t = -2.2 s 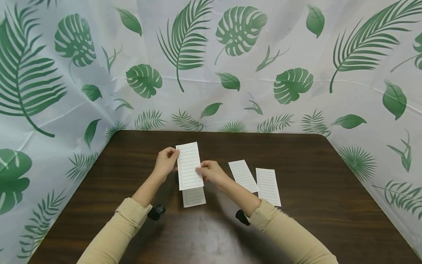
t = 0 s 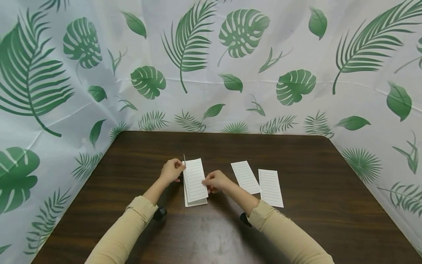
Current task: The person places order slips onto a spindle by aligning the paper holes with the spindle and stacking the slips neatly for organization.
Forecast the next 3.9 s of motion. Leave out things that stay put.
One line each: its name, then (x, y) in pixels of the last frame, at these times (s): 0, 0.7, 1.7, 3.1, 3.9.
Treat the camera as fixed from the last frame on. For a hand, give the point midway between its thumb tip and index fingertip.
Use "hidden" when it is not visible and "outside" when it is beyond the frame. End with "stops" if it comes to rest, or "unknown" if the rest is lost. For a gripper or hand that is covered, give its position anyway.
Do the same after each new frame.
right hand: (210, 184) (210, 189) (212, 192) (214, 186) (220, 190)

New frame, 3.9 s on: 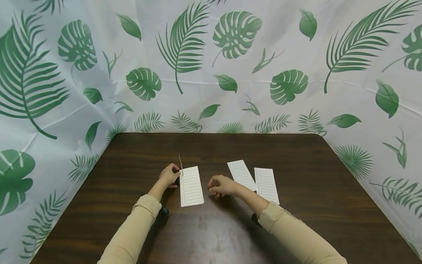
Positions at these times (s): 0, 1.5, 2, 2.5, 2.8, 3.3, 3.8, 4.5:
right hand: (216, 189) (243, 165) (244, 167) (245, 168) (245, 169) (244, 168) (245, 167) (252, 159)

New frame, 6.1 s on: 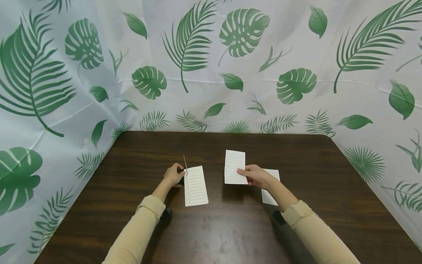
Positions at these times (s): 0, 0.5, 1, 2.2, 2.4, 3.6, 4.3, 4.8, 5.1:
white lined order slip: (235, 167) (231, 171) (227, 170) (211, 167) (209, 167) (195, 164) stops
left hand: (191, 170) (191, 170) (191, 170) (190, 171) (188, 170) (191, 150) (193, 154) stops
right hand: (243, 172) (242, 174) (238, 174) (224, 169) (221, 169) (209, 166) stops

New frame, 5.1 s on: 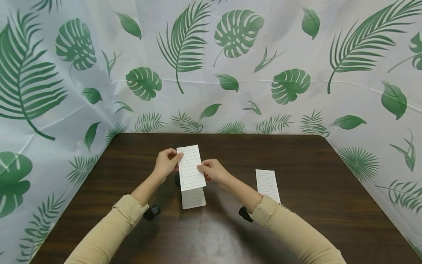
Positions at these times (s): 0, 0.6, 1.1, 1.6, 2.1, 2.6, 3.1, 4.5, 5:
white lined order slip: (191, 168) (190, 168) (191, 171) (191, 176) (192, 181) (192, 184) stops
left hand: (190, 155) (189, 154) (188, 158) (189, 162) (190, 167) (190, 170) stops
right hand: (205, 169) (205, 171) (206, 173) (206, 178) (206, 182) (206, 185) (207, 187) (208, 189) (210, 191)

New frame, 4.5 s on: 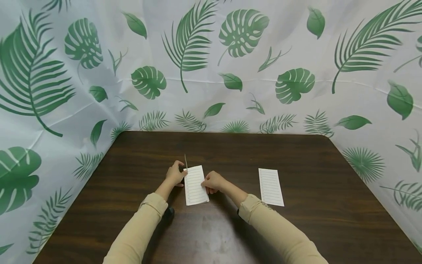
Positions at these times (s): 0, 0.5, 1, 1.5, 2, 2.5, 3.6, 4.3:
right hand: (212, 187) (213, 189) (218, 187) (234, 177) (258, 166) (272, 164) (281, 174) (282, 176)

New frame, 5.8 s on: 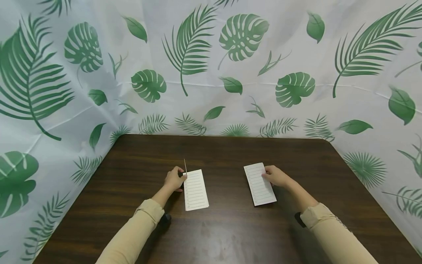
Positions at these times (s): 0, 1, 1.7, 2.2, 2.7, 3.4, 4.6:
white lined order slip: (260, 184) (244, 185) (240, 186) (234, 187) (225, 187) (217, 180) (197, 169)
left hand: (192, 174) (190, 178) (192, 181) (195, 182) (214, 180) (215, 177) (190, 153)
right hand: (269, 176) (255, 177) (250, 177) (244, 177) (235, 177) (230, 182) (212, 172)

